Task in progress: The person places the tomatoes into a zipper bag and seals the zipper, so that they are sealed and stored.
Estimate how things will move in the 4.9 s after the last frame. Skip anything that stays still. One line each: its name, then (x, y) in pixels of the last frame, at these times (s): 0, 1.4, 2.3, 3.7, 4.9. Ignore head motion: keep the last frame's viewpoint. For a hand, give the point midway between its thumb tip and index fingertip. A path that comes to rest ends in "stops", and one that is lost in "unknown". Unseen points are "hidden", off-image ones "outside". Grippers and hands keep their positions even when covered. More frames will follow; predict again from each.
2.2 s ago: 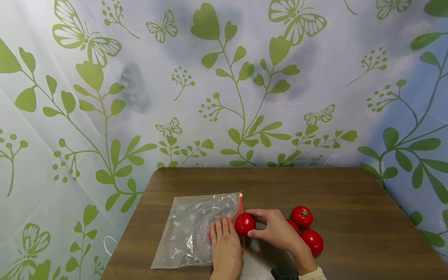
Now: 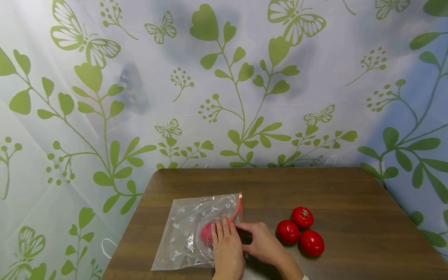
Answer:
right hand: (236, 236) (234, 234) (250, 233) (305, 230) (323, 238)

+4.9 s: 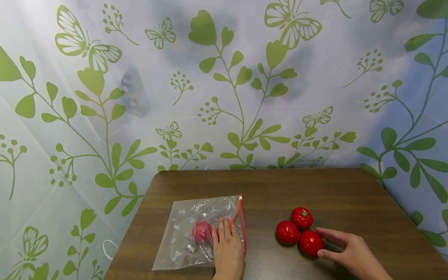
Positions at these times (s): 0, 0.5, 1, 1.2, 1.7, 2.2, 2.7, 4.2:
red tomato: (311, 243) (310, 244) (311, 244) (311, 244) (314, 241) (308, 238) (298, 231) (261, 214)
right hand: (322, 242) (320, 242) (320, 243) (321, 243) (323, 241) (317, 238) (306, 231) (267, 214)

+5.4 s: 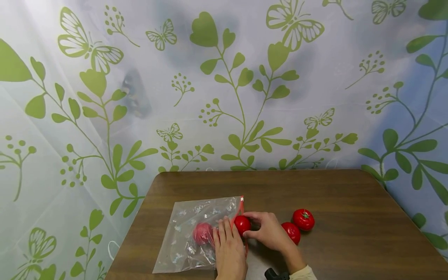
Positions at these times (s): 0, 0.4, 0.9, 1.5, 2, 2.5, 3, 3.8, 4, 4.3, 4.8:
red tomato: (241, 226) (238, 225) (237, 226) (213, 244) (209, 253) stops
right hand: (245, 226) (242, 225) (244, 226) (239, 228) (234, 230) (231, 230) (238, 230) (271, 221) (278, 220) (289, 219) (308, 220)

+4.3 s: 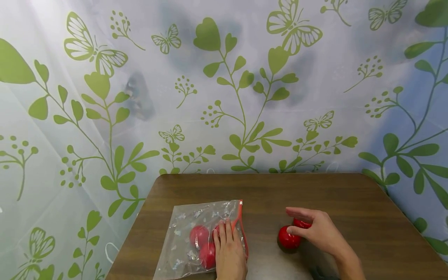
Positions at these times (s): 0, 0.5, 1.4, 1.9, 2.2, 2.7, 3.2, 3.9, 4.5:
red tomato with green stem: (302, 222) (302, 222) (302, 222) (302, 222) (303, 223) (304, 224) (311, 222) (300, 222) (277, 222)
right hand: (290, 220) (309, 222) (320, 225) (316, 224) (313, 223) (313, 224) (320, 223) (308, 222) (285, 223)

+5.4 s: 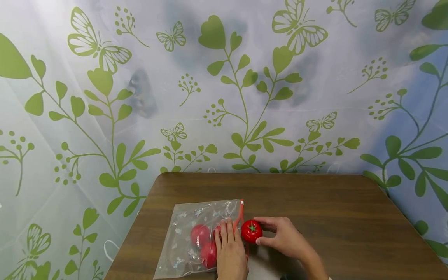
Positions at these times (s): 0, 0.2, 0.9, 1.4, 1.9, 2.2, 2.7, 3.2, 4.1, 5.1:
red tomato with green stem: (251, 231) (250, 232) (242, 239) (220, 231) (218, 229) (217, 229) (213, 225) stops
right hand: (258, 230) (255, 232) (246, 240) (241, 241) (240, 240) (239, 240) (234, 238) (240, 237) (271, 228) (308, 234)

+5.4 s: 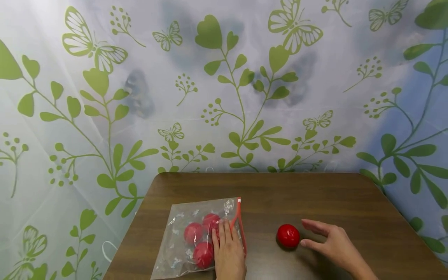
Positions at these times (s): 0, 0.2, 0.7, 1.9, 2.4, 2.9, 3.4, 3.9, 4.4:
red tomato: (288, 236) (288, 236) (288, 237) (288, 232) (277, 227) (263, 226) (247, 227) (240, 229) (238, 227)
right hand: (305, 232) (303, 233) (298, 237) (296, 234) (284, 227) (270, 226) (253, 227) (246, 229) (242, 228)

